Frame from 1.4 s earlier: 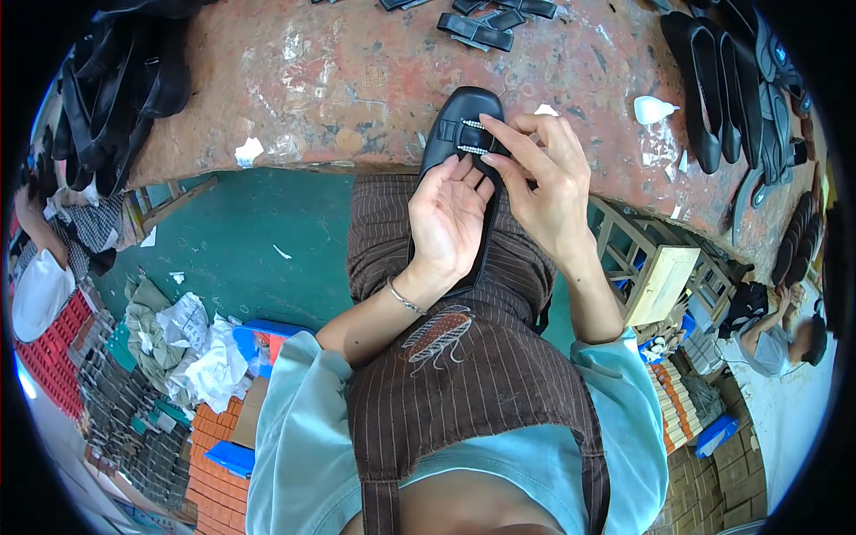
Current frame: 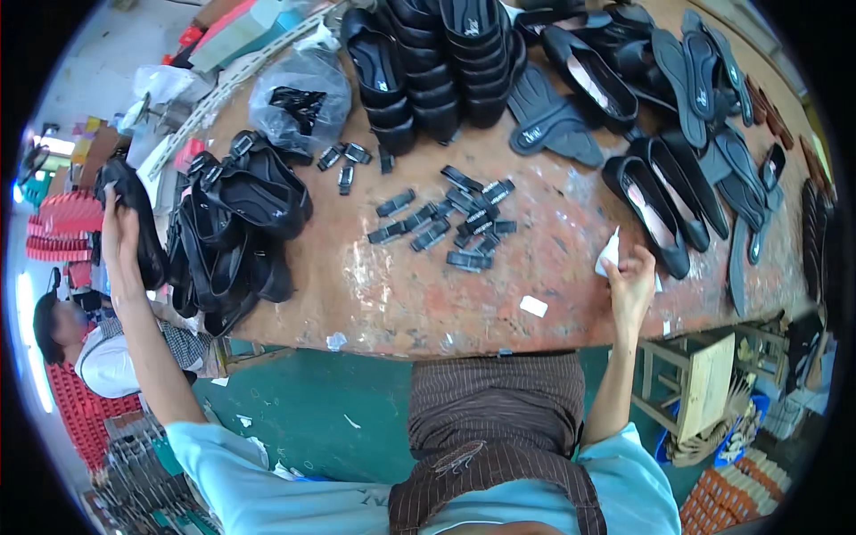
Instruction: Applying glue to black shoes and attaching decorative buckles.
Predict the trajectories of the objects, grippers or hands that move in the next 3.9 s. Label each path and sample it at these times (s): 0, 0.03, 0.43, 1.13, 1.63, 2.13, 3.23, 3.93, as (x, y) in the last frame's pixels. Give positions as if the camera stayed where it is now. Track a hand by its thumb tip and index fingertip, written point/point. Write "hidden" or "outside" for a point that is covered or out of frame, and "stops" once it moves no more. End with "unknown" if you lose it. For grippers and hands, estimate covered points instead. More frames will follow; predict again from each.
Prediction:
black flat shoe: (374, 60) (374, 60) (374, 60) (385, 99) (360, 277) (380, 283) (576, 369) (519, 310)
black flat shoe: (388, 114) (388, 114) (388, 114) (393, 152) (392, 279) (402, 341) (498, 374) (461, 326)
black flat shoe: (396, 139) (396, 139) (396, 139) (400, 180) (427, 293) (406, 360) (442, 359) (405, 307)
left hand: (109, 203)/(117, 189) (102, 193)/(112, 181) (337, 85)/(322, 92) (358, 132)/(359, 129) (357, 347)/(358, 306) (357, 307)/(353, 281) (430, 402)/(431, 368) (438, 337)/(418, 333)
right hand: (604, 261)/(631, 247) (600, 260)/(625, 246) (604, 271)/(613, 258) (613, 267)/(626, 256) (500, 350)/(510, 295) (414, 299)/(413, 238) (572, 393)/(580, 389) (537, 326)/(543, 324)

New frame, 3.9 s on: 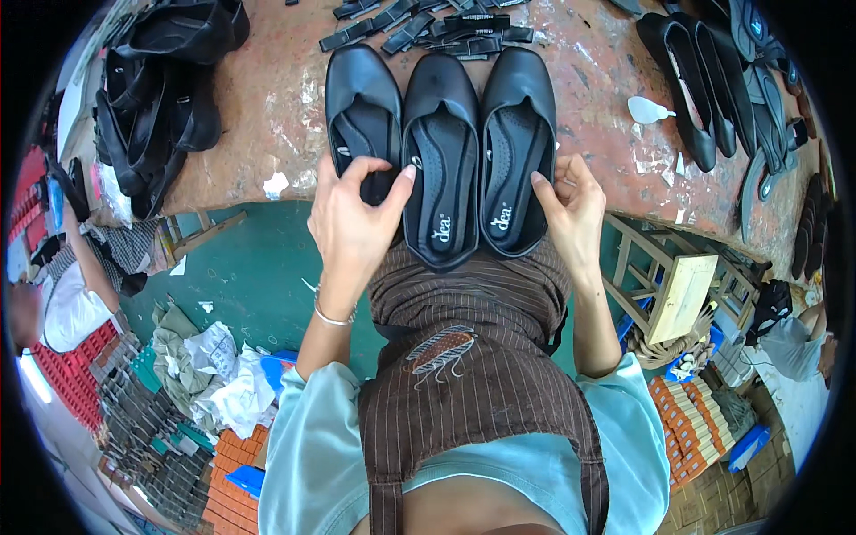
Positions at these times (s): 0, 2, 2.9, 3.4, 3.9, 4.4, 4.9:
small white glue bottle: (649, 111) (562, 98) (575, 102) (629, 73) (625, 64) stops
black flat shoe: (516, 150) (516, 120) stops
black bow buckle with rhinestones: (515, 33) (515, 33) (515, 33) (515, 33) (514, 38) (526, 17) (530, 72)
left hand: (408, 174)/(381, 170) (532, 118)/(523, 105) (532, 119)/(519, 113) (531, 119)/(516, 120) (524, 125)/(512, 116) (526, 122)/(514, 117) (516, 112)/(524, 102)
right hand: (539, 174)/(546, 173) (571, 112)/(575, 96) (585, 115)/(586, 98) (623, 79)/(634, 65) (528, 39)/(526, 24) (541, 31)/(546, 21) (553, 94)/(549, 63)

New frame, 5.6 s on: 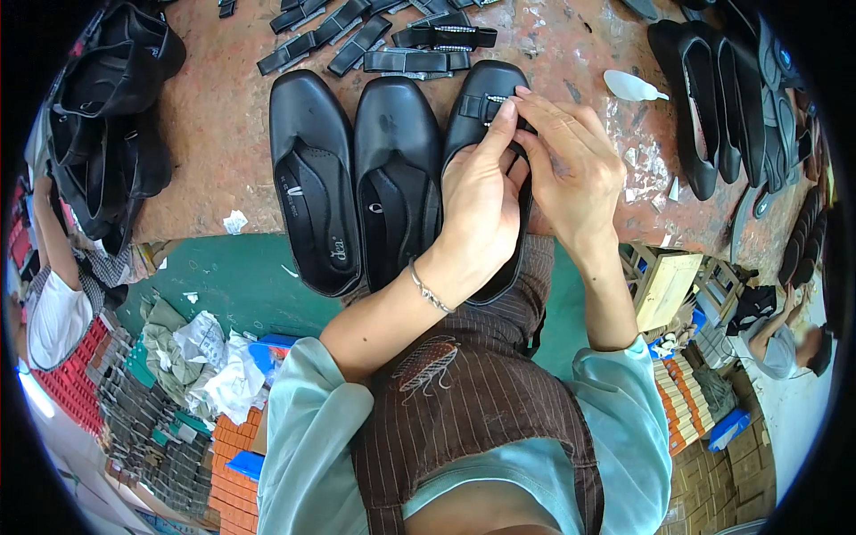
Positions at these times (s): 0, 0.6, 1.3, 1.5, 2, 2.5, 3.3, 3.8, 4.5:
small white glue bottle: (630, 87) (630, 87) (630, 87) (630, 87) (619, 101) (489, 209) (470, 203) (466, 204) (495, 201)
black flat shoe: (484, 158) (418, 181) hidden hidden hidden hidden hidden hidden hidden
black flat shoe: (397, 181) (397, 181) (397, 181) (397, 181) (413, 166) (429, 211) stops
left hand: (502, 109)/(519, 107) (287, 240)/(337, 190) unknown
right hand: (529, 134)/(519, 102) (583, 159)/(577, 145) (620, 145)/(656, 146) (617, 111)/(658, 105) (605, 101)/(614, 98) (510, 217)/(504, 190) (493, 211)/(497, 195) (492, 211)/(497, 200) (515, 210)/(514, 186)

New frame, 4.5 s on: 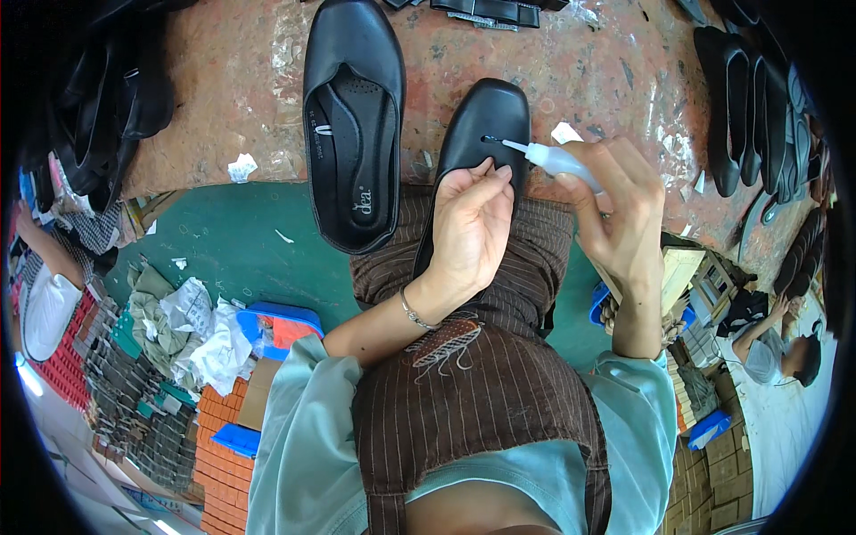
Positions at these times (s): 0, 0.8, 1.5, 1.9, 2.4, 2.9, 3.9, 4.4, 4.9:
small white glue bottle: (559, 162) (666, 104) (666, 104) (666, 104) (666, 104) (666, 104) (666, 104) (666, 104) (653, 128)
black flat shoe: (479, 167) (478, 167) (479, 167) (479, 169) (477, 171) (477, 194) hidden hidden hidden
black flat shoe: (354, 124) (354, 124) (354, 124) (354, 124) (354, 124) (354, 124) (419, 116) (453, 123) (470, 150)
black bow buckle with rhinestones: outside outside (503, 141) (495, 140) (493, 138) (491, 138) hidden hidden hidden
left hand: (497, 169)/(490, 165) (491, 176)/(473, 177) (477, 164)/(488, 148) (482, 168)/(499, 133) (480, 135)/(499, 126) (486, 129)/(506, 143) unknown
right hand: (568, 176)/(572, 152) (581, 103)/(593, 82) (525, 140)/(522, 122) (513, 137)/(519, 132) (514, 134)/(534, 129) (516, 147)/(534, 135) (466, 151)/(488, 79) (645, 142)/(673, 137) (631, 117)/(638, 104)

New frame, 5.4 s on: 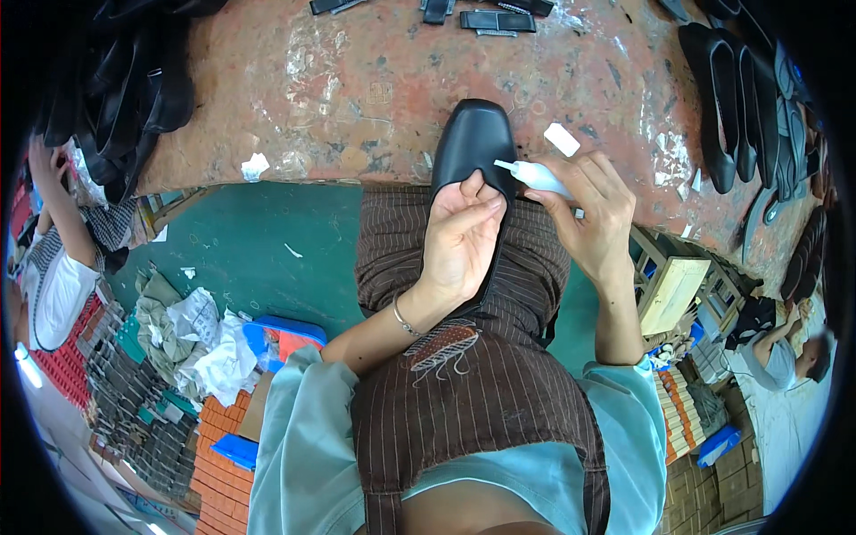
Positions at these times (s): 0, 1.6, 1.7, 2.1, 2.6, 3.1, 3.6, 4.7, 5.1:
small white glue bottle: (538, 177) (516, 168) (516, 168) (528, 172) (656, 110) (662, 106) stops
black bow buckle with rhinestones: (498, 21) (498, 21) (498, 21) (498, 21) (498, 21) (498, 21) (540, 80) (479, 151) (463, 159)
left hand: (494, 201)/(477, 187) (492, 198)/(486, 185) (491, 198)/(485, 186) (493, 198)/(489, 182) (492, 196)/(478, 186) (486, 198)/(475, 190) (451, 177)/(468, 174) (449, 170)/(479, 146) (457, 165)/(481, 155)
right hand: (532, 191)/(542, 160) (523, 185)/(542, 177) (523, 185)/(541, 177) (534, 187)/(553, 180) (646, 118)/(658, 104) (586, 106)/(583, 76) (562, 85)/(562, 81) (507, 172)/(499, 136) (493, 194)/(487, 152)

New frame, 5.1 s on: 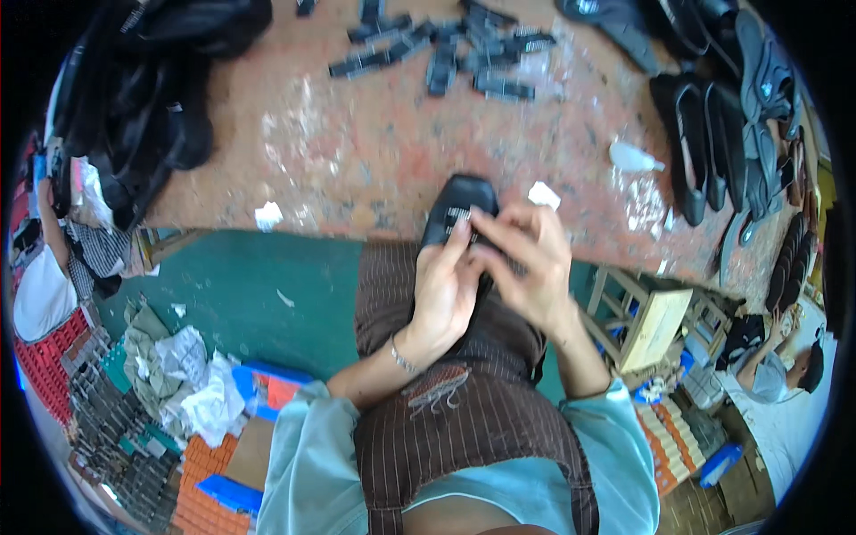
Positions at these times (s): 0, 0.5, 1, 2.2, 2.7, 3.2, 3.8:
black flat shoe: (455, 247) (83, 211) (85, 79) hidden hidden hidden hidden
stack of black flat shoes: hidden outside outside (444, 47) (321, 169) (312, 138) (263, 147)
black flat shoe: hidden outside outside outside (493, 138) (416, 153) (389, 159)
stack of black flat shoes: hidden hidden hidden hidden hidden (403, 122) (507, 183)
left hand: (454, 225)/(474, 215) (47, 276)/(30, 209) unknown
right hand: (484, 250)/(480, 215) (529, 238)/(522, 219) unknown

